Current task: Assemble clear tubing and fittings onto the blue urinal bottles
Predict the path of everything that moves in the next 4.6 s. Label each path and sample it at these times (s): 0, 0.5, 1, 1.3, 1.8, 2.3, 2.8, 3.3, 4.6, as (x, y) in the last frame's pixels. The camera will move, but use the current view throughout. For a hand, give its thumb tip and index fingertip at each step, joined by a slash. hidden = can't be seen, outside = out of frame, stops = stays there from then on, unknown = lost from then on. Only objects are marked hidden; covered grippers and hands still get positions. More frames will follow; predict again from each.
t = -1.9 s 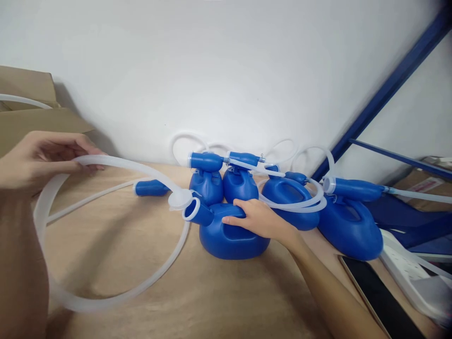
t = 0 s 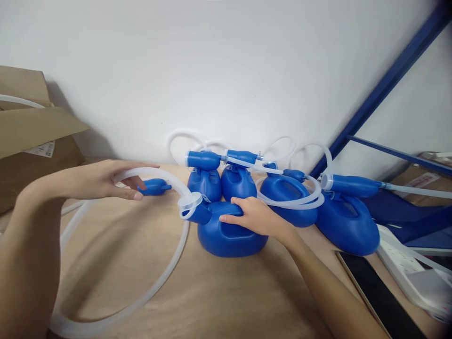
clear corrugated tube with cap: (81, 328) (91, 327) (93, 327) (100, 325) (79, 247) (106, 237) (70, 234) (96, 234) (105, 237)
left hand: (139, 191)/(149, 168) (146, 190)/(162, 177) (179, 208)/(182, 194) (200, 217)/(197, 198) (193, 216)/(200, 195) (188, 222)/(200, 198) (206, 208)/(194, 202) (202, 225)/(201, 209) (212, 213)/(208, 219)
right hand: (218, 216)/(234, 216) (218, 216)/(235, 216) (218, 216)/(234, 216) (217, 218)/(233, 216) (217, 218)/(235, 217) (219, 220)/(236, 218) (219, 223)/(233, 219) stops

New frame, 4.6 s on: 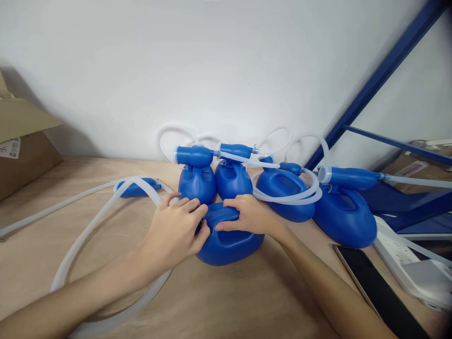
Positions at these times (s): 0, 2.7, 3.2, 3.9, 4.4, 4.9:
blue urinal bottle: (229, 236) (284, 277) stops
clear corrugated tube with cap: (71, 256) hidden (318, 231) (319, 264) (323, 270) (322, 275)
blue receiver cup fitting: (136, 187) (243, 204) (239, 229) (173, 157) (188, 170) (197, 172)
left hand: (204, 216)/(201, 222) (229, 186)/(233, 192) (218, 229)/(237, 195) (170, 166)/(167, 145) (187, 178)/(182, 159) (197, 184)/(188, 160)

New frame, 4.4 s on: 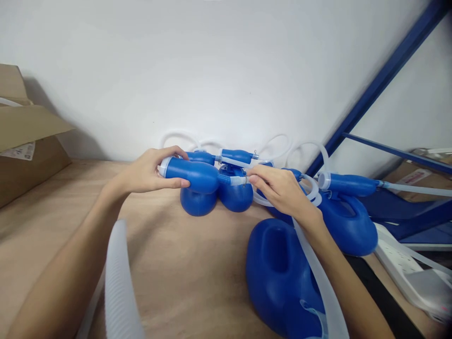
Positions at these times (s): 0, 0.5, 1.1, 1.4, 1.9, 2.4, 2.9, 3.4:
clear corrugated tube with cap: (319, 273) (318, 278) (315, 276) (316, 275) (327, 279) stops
blue receiver cup fitting: (192, 174) (200, 176) (214, 190) (220, 200) (212, 175) (216, 183) (219, 190) (211, 180)
left hand: (190, 182)/(185, 164) (200, 188)/(192, 165) (212, 193)/(204, 179) (224, 200)/(208, 188) (219, 188)/(205, 163) (223, 197)/(208, 170) (223, 190)/(211, 179) (214, 186)/(206, 169)
right hand: (249, 174)/(246, 180) (258, 177)/(247, 185) (262, 182)/(258, 192) (262, 184)/(259, 194) (257, 179)/(246, 165) (260, 176)/(250, 169) (256, 179)/(245, 169) (259, 175)/(251, 162)

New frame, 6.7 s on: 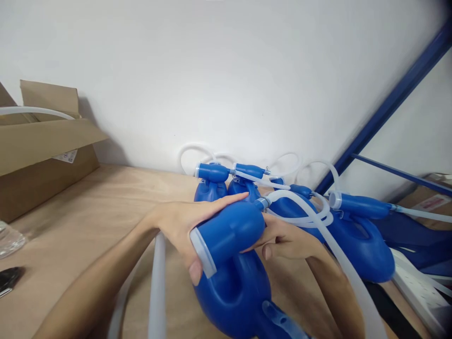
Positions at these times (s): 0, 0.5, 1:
blue urinal bottle: (234, 294) (226, 275) (116, 154)
clear corrugated tube with cap: (339, 254) (342, 249) (121, 180)
blue receiver cup fitting: (228, 234) (220, 215) (51, 119)
left hand: (198, 295)/(251, 193) (201, 277)/(240, 171) (62, 122)/(47, 88)
right hand: (265, 262)/(238, 255) (256, 242)/(234, 221) (270, 224)/(250, 201)

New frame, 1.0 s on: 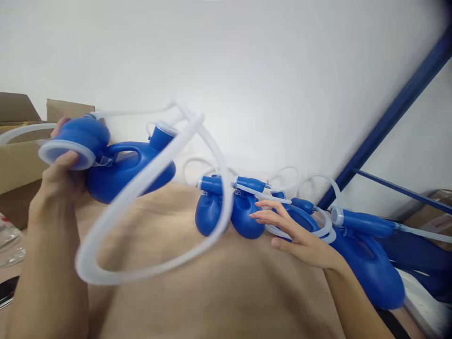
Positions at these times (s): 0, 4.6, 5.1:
blue urinal bottle: (131, 172) (141, 204) (141, 204)
clear corrugated tube with cap: (131, 193) (179, 178) (179, 178)
blue receiver cup fitting: (79, 141) (115, 181) (115, 181)
blue urinal bottle with fittings: (210, 213) (213, 208) (208, 198)
left hand: (90, 147)/(77, 115) (212, 252)/(223, 229) (207, 227)/(217, 216)

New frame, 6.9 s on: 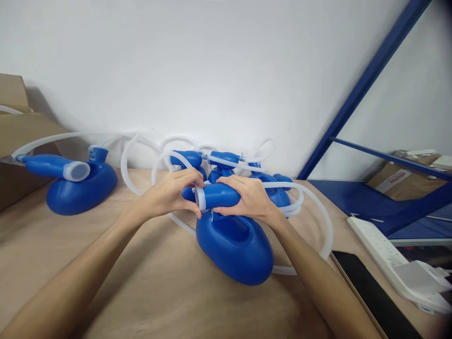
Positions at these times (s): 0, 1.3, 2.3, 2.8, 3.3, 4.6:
blue receiver cup fitting: (219, 196) (216, 191) (218, 197) (244, 180) (233, 184) (187, 189)
clear corrugated tube with cap: (329, 231) (339, 238) (347, 252) (359, 253) (355, 258) (299, 310)
translucent round lid: (201, 199) (189, 227) (111, 283) hidden hidden (110, 242)
left hand: (207, 215)/(201, 190) (215, 213)/(207, 190) (202, 205)/(191, 204) unknown
right hand: (214, 209)/(215, 181) (210, 202)/(214, 173) (212, 208)/(215, 177) (236, 193)/(244, 158) (230, 196)/(236, 171) (226, 191)/(225, 176)

